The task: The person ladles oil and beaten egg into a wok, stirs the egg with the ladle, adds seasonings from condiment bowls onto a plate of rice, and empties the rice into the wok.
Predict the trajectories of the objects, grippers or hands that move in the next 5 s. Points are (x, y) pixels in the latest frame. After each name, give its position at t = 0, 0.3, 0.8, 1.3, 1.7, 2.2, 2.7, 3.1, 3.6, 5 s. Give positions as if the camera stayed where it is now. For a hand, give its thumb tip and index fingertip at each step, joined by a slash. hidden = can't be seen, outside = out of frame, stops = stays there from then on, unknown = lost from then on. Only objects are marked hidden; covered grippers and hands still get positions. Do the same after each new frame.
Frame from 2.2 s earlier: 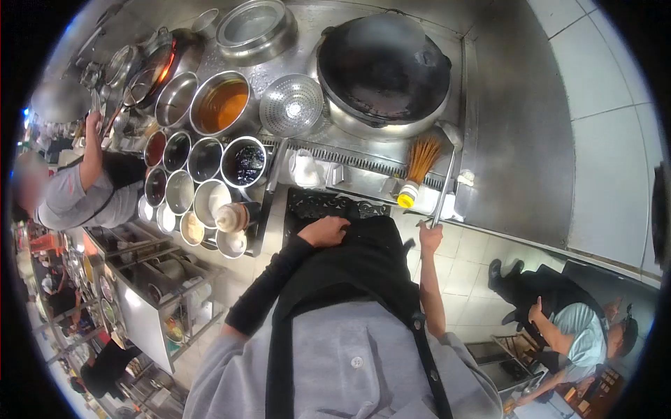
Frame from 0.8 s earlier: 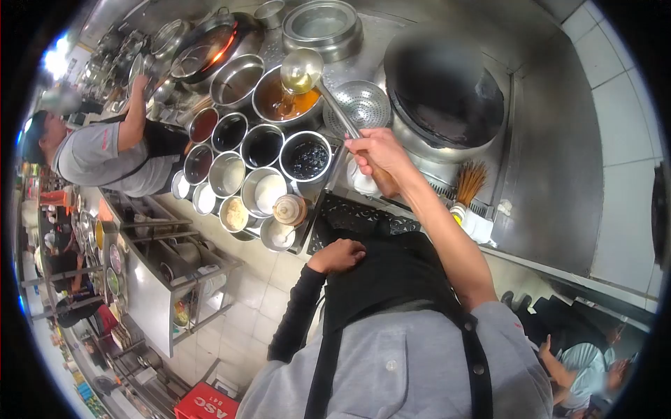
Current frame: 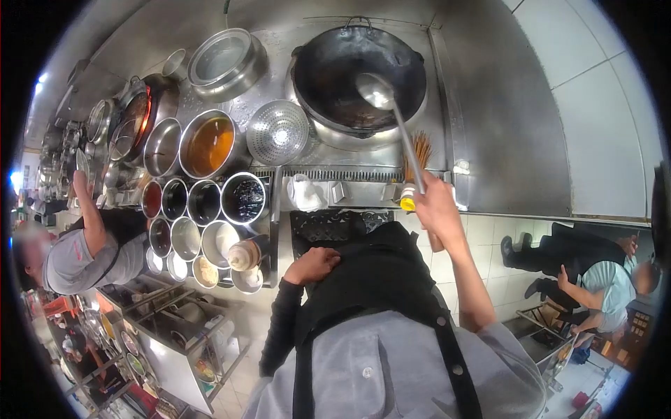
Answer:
long steel ladle with wooden handle: (405, 136) (418, 114) (280, 137) (235, 165) (236, 148) (306, 133) (417, 145) (428, 108) (403, 99) (374, 98)
left hand: (338, 258)/(339, 255) (344, 254)/(345, 254) (347, 264)/(344, 263) (344, 276)/(345, 274) (347, 273)/(349, 269) (361, 264)/(361, 263) (367, 263)/(365, 264) (373, 258)/(374, 254) (379, 248)/(383, 245) (375, 232)/(381, 232)
right hand: (419, 192)/(417, 178) (426, 181)/(432, 159) (319, 178)/(315, 174) (258, 181)/(259, 178) (257, 177)/(260, 178) (320, 170)/(320, 171) (424, 187)/(421, 183) (441, 156)/(441, 138) (409, 133)/(409, 133) (380, 121)/(383, 126)

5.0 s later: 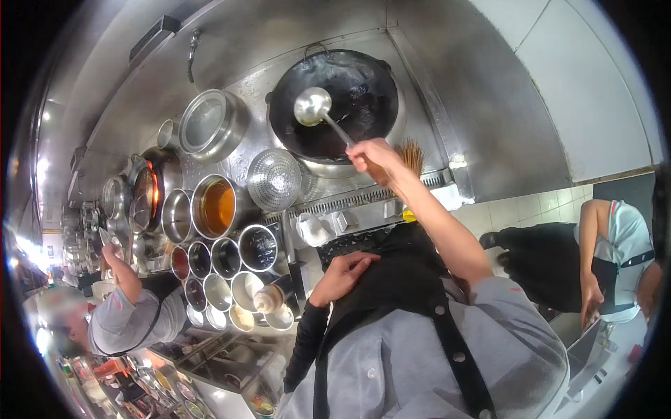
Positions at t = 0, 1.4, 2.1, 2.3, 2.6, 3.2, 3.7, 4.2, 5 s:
long steel ladle with wooden handle: (339, 131) (386, 94) (374, 120) (351, 140) (359, 118) (360, 144) (353, 111) (353, 149) (364, 99)
left hand: (369, 260)/(377, 257) (386, 339)/(441, 314) (215, 405)/outside (250, 405)/(297, 401) outside/(343, 399) (394, 321)/(405, 313) (380, 290)/(390, 284) (396, 279)/(400, 274) (385, 259)/(380, 272)
right hand: (351, 151)/(355, 155) (412, 126)/(408, 122) (391, 149)/(391, 150) (372, 162)/(374, 165) (368, 141)/(370, 143) (376, 168)/(376, 169) (365, 137)/(365, 136) (376, 162)/(370, 163) (386, 132)/(381, 116)

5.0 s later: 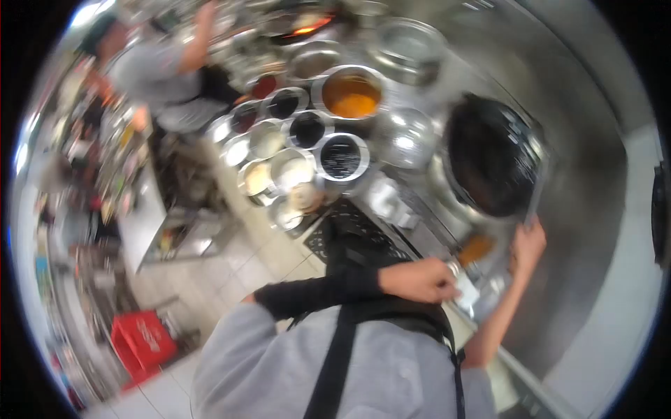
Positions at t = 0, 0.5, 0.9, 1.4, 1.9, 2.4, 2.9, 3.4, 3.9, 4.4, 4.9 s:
long steel ladle with wooden handle: (536, 197) (520, 206) (511, 192) (505, 240) (502, 230) (504, 238) (504, 247) (503, 229) (503, 232) (512, 213) (505, 237)
left hand: (458, 295)/(438, 295) (453, 288)/(436, 295) (458, 290)/(444, 295) (460, 291)/(462, 287) unknown
right hand: (521, 228)/(527, 216) (506, 233)/(503, 232) (498, 216)/(497, 217) (473, 272)/(476, 274) (475, 265)/(481, 265) (476, 274)/(480, 274) (476, 277)/(479, 275) (480, 257)/(483, 257) (479, 259)/(482, 258) (477, 265)/(480, 264) (478, 269)/(481, 266)

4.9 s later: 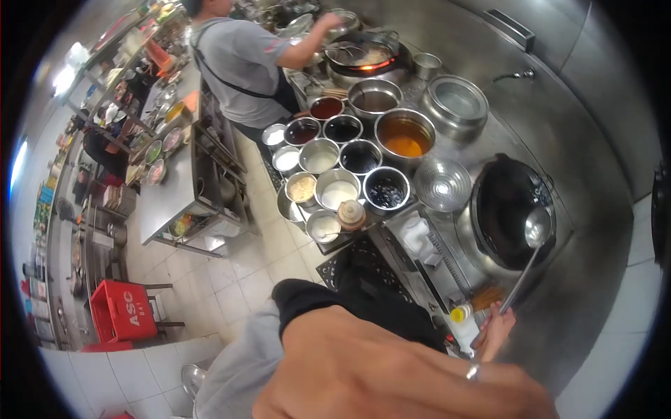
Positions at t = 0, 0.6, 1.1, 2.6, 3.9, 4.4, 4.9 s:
long steel ladle with wooden handle: (521, 278) (531, 251) (517, 263) (521, 260) (515, 249) (526, 282) (546, 272)
left hand: (430, 403)/(475, 418) (513, 337)/(518, 336) (498, 340)/(505, 342) (449, 322)/(445, 320) (426, 289)/(422, 292) (390, 279)/(391, 280) (414, 281)/(415, 281)
right hand: (494, 305)/(497, 303) (490, 306)/(492, 305) (487, 309)/(486, 308) (506, 278)/(503, 280) (503, 264)/(501, 266) (512, 307)/(509, 306) (526, 303)/(534, 297)

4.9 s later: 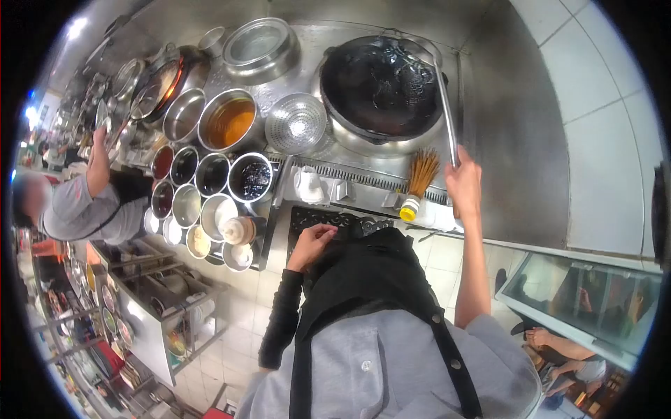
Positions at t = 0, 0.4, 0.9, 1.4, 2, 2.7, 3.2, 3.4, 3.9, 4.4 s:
long steel ladle with wooden handle: (448, 117) (442, 146) (422, 127) (398, 140) (433, 148) (383, 143) (385, 144) (388, 137) (397, 136) (420, 152)
left hand: (332, 232)/(336, 230) (342, 236)/(344, 237) (353, 244)/(347, 258) (356, 243)/(350, 258) (436, 199)/(438, 192) (396, 182)/(400, 178) (393, 185)/(396, 177) (396, 179)/(399, 175) (407, 191)/(408, 185) (416, 211)/(417, 200)
right hand: (452, 163)/(457, 150) (442, 187)/(441, 185) (419, 151)/(418, 154) (408, 170)/(402, 172) (419, 204)/(430, 196) (388, 218)/(383, 218) (383, 216)/(380, 213) (383, 216)/(379, 212) (406, 232)/(390, 216) (393, 211)/(393, 203)

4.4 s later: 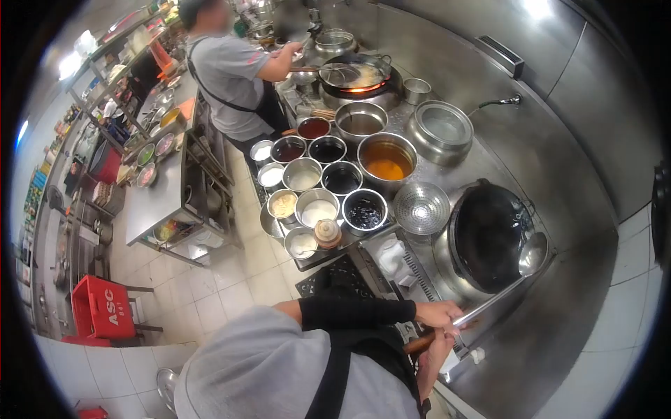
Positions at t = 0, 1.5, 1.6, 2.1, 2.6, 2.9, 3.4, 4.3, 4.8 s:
long steel ladle with wooden handle: (490, 302) (532, 259) (528, 263) (507, 312) (495, 299) (491, 284) (469, 242) (499, 296) (505, 302)
left hand: (456, 335)/(461, 329) (445, 389)/(451, 409) (459, 366)/(461, 387) (493, 415)/(503, 411) (500, 378)/(490, 387) (442, 373)/(447, 374) (441, 352)/(442, 355) (421, 293)/(415, 295) (467, 270)/(470, 269)
right hand: (437, 324)/(441, 319) (456, 332)/(455, 337) (456, 330)/(456, 336) (464, 335)/(464, 339) (474, 316)/(473, 316) (474, 298)/(471, 300) (464, 271)/(459, 264) (464, 338)/(468, 334) (463, 345)/(466, 342)

